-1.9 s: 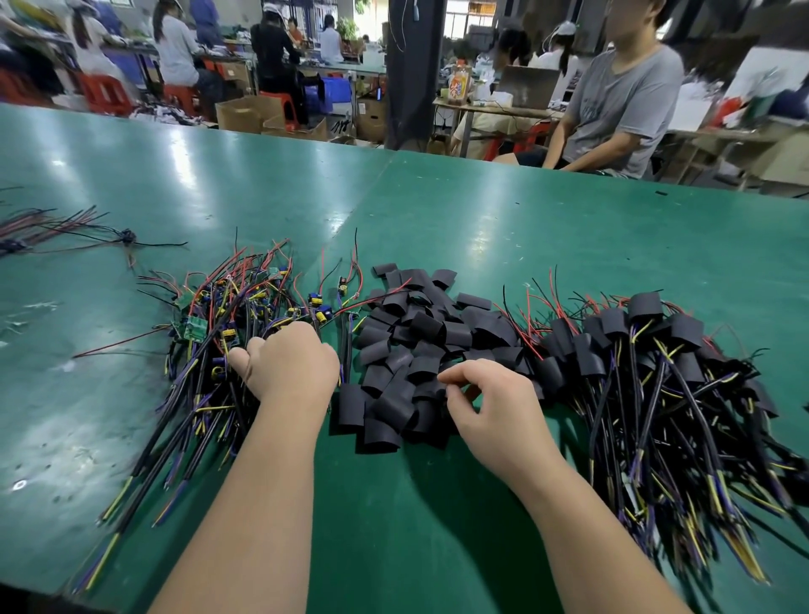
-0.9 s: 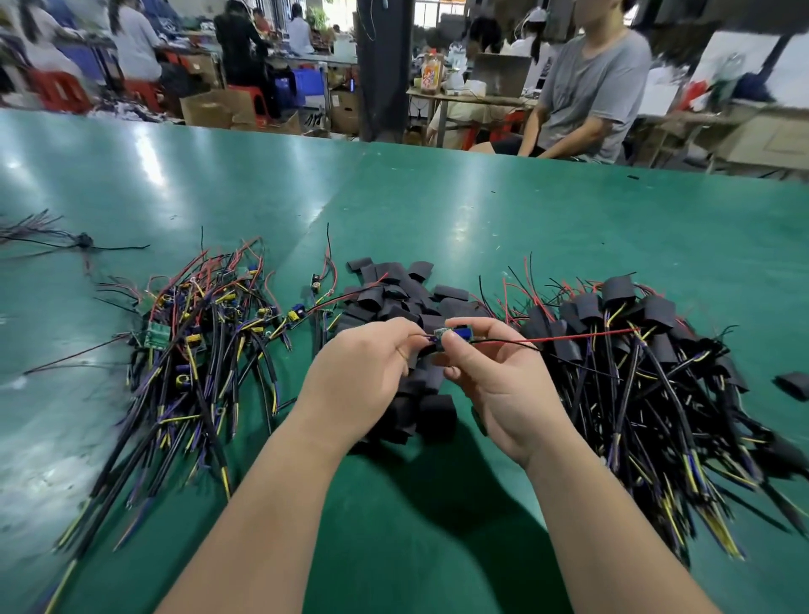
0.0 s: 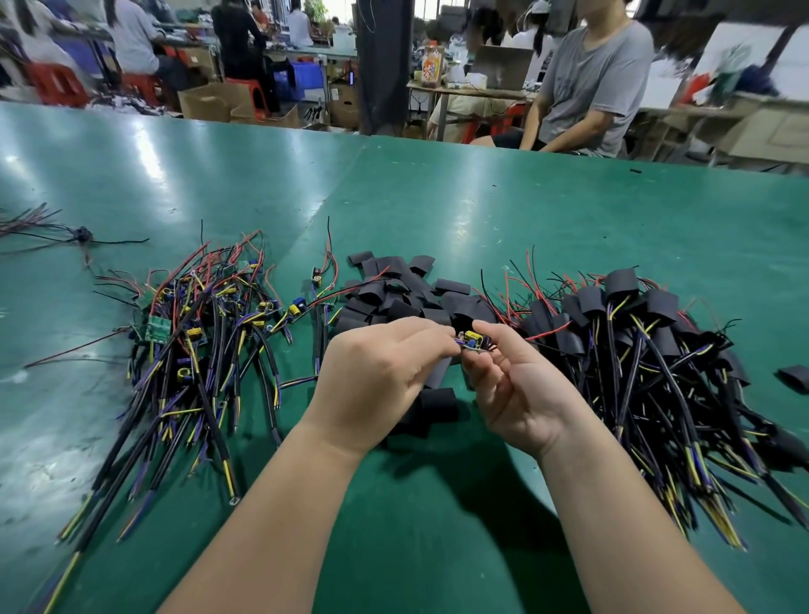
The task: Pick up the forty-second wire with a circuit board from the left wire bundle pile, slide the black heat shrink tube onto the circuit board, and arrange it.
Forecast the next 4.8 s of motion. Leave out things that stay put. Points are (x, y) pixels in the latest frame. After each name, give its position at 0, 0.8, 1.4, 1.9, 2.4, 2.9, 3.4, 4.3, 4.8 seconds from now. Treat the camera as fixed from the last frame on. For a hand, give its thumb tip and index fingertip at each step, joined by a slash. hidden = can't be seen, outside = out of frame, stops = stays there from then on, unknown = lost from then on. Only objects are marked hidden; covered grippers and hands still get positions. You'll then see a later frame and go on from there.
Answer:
wire with circuit board: (471, 341) (442, 341) (394, 312) (387, 305) (376, 293) (408, 322) (413, 329) (422, 317) (422, 333)
black heat shrink tube: hidden hidden hidden (462, 330) (569, 284) (579, 276) (582, 271) (470, 309) (452, 324)
left hand: (439, 338)/(453, 345) (425, 344)/(424, 333) (383, 318)/(386, 332) (373, 314)/(374, 327) (363, 308)/(366, 318) (386, 333)/(392, 346) (391, 340)/(396, 355) (398, 329)/(406, 340) (409, 345)/(413, 357)
right hand: (466, 321)/(462, 343) (456, 335)/(442, 325) (412, 358)/(449, 356) (439, 340)/(476, 361) (570, 282)/(568, 277) (577, 280)/(583, 272) (591, 272)/(589, 261) (472, 315)/(473, 308) (447, 332)/(449, 315)

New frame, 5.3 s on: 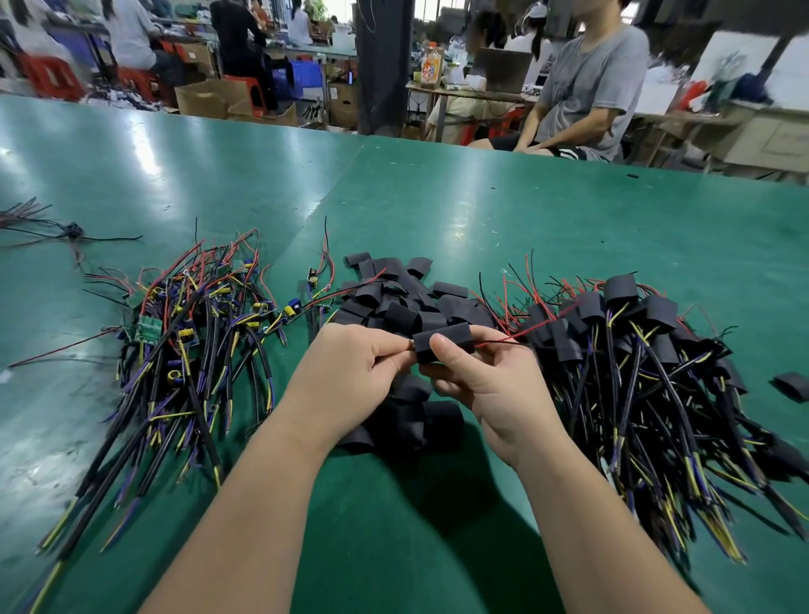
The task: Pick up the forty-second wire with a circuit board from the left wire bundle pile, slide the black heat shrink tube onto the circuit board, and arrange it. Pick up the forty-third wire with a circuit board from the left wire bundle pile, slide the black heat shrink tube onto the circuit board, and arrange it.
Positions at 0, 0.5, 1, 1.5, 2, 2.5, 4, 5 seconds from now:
wire with circuit board: (436, 344) (466, 309) (613, 299) (611, 302) (602, 303) stops
black heat shrink tube: (444, 343) (476, 303) (615, 290) (609, 297) (601, 296) stops
wire with circuit board: hidden hidden hidden hidden hidden hidden (428, 331) (389, 285)
left hand: (409, 353)/(416, 358) (395, 295)/(411, 311) (320, 355)/(300, 336) (292, 341)/(294, 334) (286, 354)/(291, 336) (314, 342)/(298, 354) (396, 321)/(409, 325) (372, 299)/(384, 319)
right hand: (429, 343)/(439, 335) (469, 309)/(494, 283) (652, 312)/(626, 288) (626, 331)/(628, 307) (467, 322)/(465, 303) (442, 368)/(434, 353) (432, 355)/(431, 319) (468, 307)/(453, 282)

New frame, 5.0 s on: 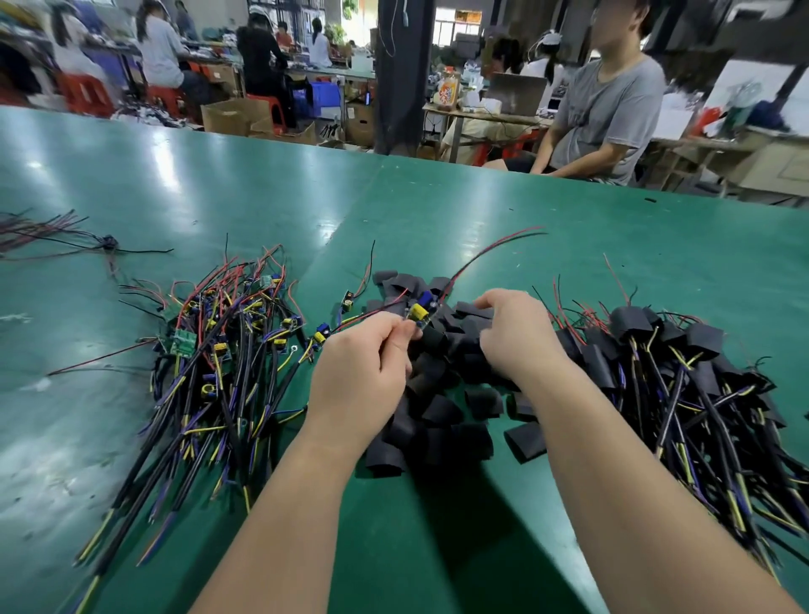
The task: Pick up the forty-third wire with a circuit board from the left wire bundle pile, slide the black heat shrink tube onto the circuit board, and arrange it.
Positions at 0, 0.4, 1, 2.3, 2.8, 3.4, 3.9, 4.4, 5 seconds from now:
wire with circuit board: (422, 306) (416, 300) (417, 301) (427, 319) (477, 352) (472, 351) (469, 364) (478, 348) (480, 353)
black heat shrink tube: hidden hidden (489, 377) (631, 309) (538, 331) (523, 348) (501, 356) (522, 345) (506, 353)
left hand: (405, 320)/(416, 340) (392, 315)/(403, 338) (393, 314)/(401, 336) (400, 327)/(418, 340) (448, 355)/(461, 363) (445, 353)/(453, 379) (452, 367)/(456, 377) (452, 348)/(456, 352) (459, 357)/(465, 354)
right hand: (494, 329)/(479, 303) (464, 357)/(463, 338) (498, 390)/(519, 391) (663, 325)/(605, 293) (541, 340)/(538, 313) (521, 366)/(511, 331) (495, 367)/(482, 351) (513, 349)/(506, 337) (491, 363)/(502, 336)

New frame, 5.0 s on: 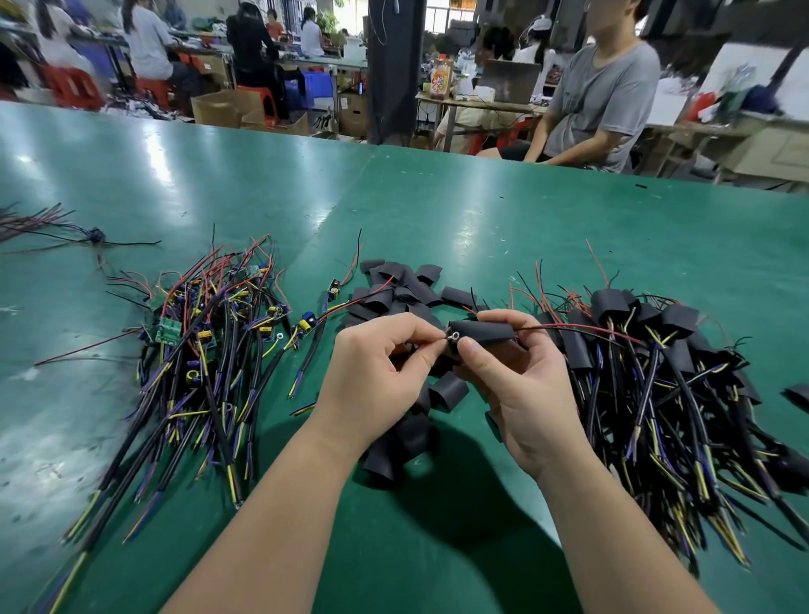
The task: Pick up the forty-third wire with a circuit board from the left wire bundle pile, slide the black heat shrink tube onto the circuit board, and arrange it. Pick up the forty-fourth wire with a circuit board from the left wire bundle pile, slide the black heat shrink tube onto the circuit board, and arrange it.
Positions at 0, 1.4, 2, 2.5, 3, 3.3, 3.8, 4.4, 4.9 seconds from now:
wire with circuit board: (458, 335) (459, 337) (536, 297) (573, 305) (604, 312) stops
black heat shrink tube: (482, 334) (468, 335) (540, 287) (574, 297) (603, 305) stops
wire with circuit board: (306, 323) (306, 323) (306, 323) (306, 323) (309, 320) (377, 276) (453, 332) (441, 341) (346, 291)
left hand: (437, 340)/(443, 337) (427, 339)/(433, 335) (395, 299)/(412, 322) (323, 347)/(304, 340) (307, 332)/(300, 317) (366, 305)/(376, 292) (422, 335)/(437, 329) (426, 354)/(424, 370) (344, 300)/(351, 325)
right hand: (466, 344)/(478, 318) (470, 336)/(463, 316) (534, 286)/(546, 266) (573, 325)/(589, 317) (457, 371)/(451, 357) (442, 370)/(432, 351) (466, 332)/(462, 315) (455, 341)/(461, 331) (421, 317)/(422, 280)

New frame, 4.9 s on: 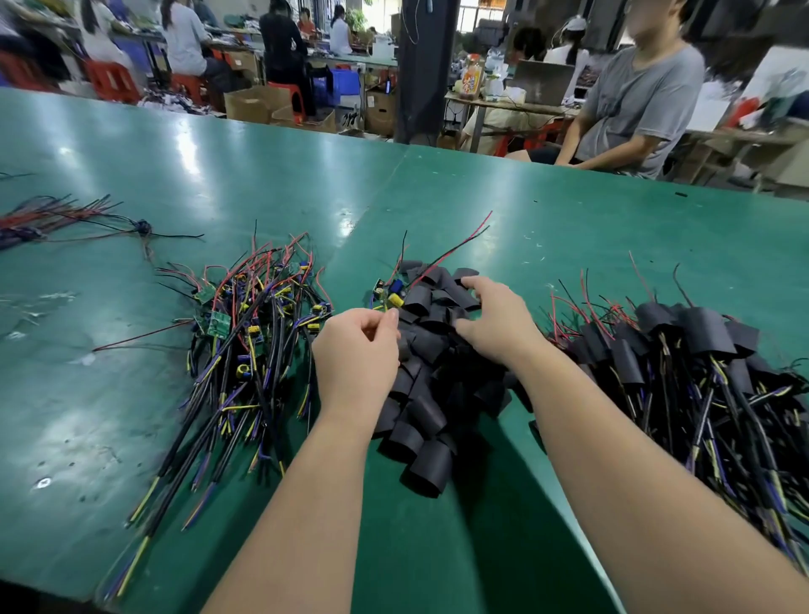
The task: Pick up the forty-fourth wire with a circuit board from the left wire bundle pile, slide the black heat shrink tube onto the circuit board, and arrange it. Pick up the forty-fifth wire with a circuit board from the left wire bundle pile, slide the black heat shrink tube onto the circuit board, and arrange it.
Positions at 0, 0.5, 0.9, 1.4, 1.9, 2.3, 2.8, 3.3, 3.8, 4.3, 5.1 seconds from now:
wire with circuit board: (396, 294) (408, 290) (447, 299) (462, 310) (464, 322) (483, 328) (500, 375) (509, 349) (525, 331) (685, 322) hidden
black heat shrink tube: hidden (496, 282) (622, 310) (658, 311) (654, 308) (541, 330) (522, 358) (519, 343) (531, 324) (688, 313) hidden
left hand: (391, 303)/(398, 328) (400, 299)/(406, 319) (431, 312)/(436, 325) (443, 323)/(448, 331) (446, 333)/(449, 343) (465, 341)/(468, 351) (488, 387)/(483, 404) (477, 376)/(493, 381) (484, 338)/(459, 343) (388, 334)/(390, 328) (376, 346)/(355, 350)
right hand: (461, 323)/(463, 284) (476, 287)/(481, 286) (631, 303)/(622, 309) (678, 305)/(652, 302) (691, 292)/(646, 301) (558, 326)/(554, 325) (530, 365)/(517, 333) (511, 363)/(493, 340) (512, 338)/(510, 336) (717, 324)/(735, 298) (483, 376)/(473, 368)

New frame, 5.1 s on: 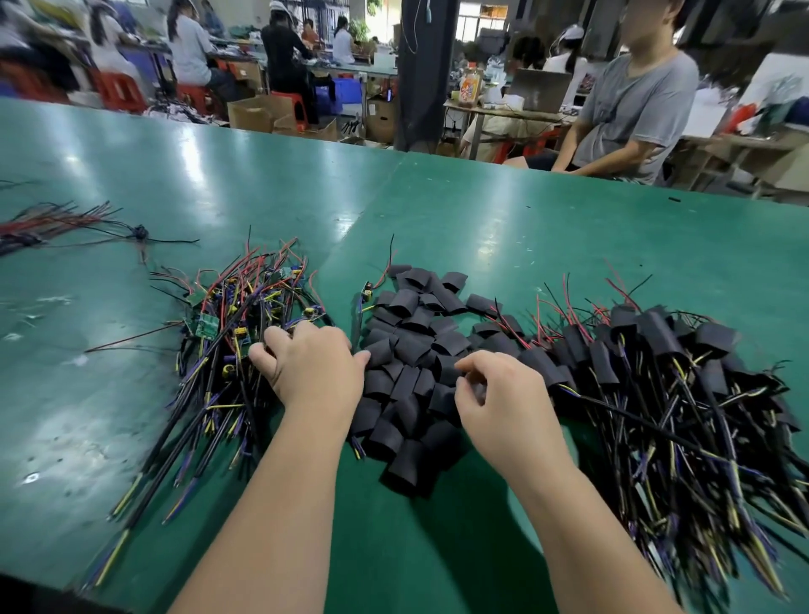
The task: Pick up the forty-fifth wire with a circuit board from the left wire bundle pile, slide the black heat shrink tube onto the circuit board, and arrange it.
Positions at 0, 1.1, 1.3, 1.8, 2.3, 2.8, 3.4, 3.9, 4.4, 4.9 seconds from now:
wire with circuit board: (367, 292) (500, 335) (483, 342) (483, 339) (431, 304) (412, 289) (411, 292) (406, 288) (404, 286) (400, 282)
left hand: (362, 346)/(341, 350) (399, 304)/(407, 301) (466, 355)/(472, 319) (453, 342)/(464, 331) (409, 311)/(416, 317) (389, 298)/(395, 306) (387, 298)/(394, 305) (385, 296)/(392, 304) (383, 294)/(389, 301) (381, 290)/(389, 299)
right hand: (463, 374)/(454, 367) (516, 325)/(509, 322) (496, 330)/(492, 328) (499, 334)/(494, 323) (492, 356)/(473, 335) (439, 346)/(452, 326) (396, 365)/(414, 333) (399, 356)/(410, 327) (389, 338)/(403, 319) (471, 366)/(511, 375)

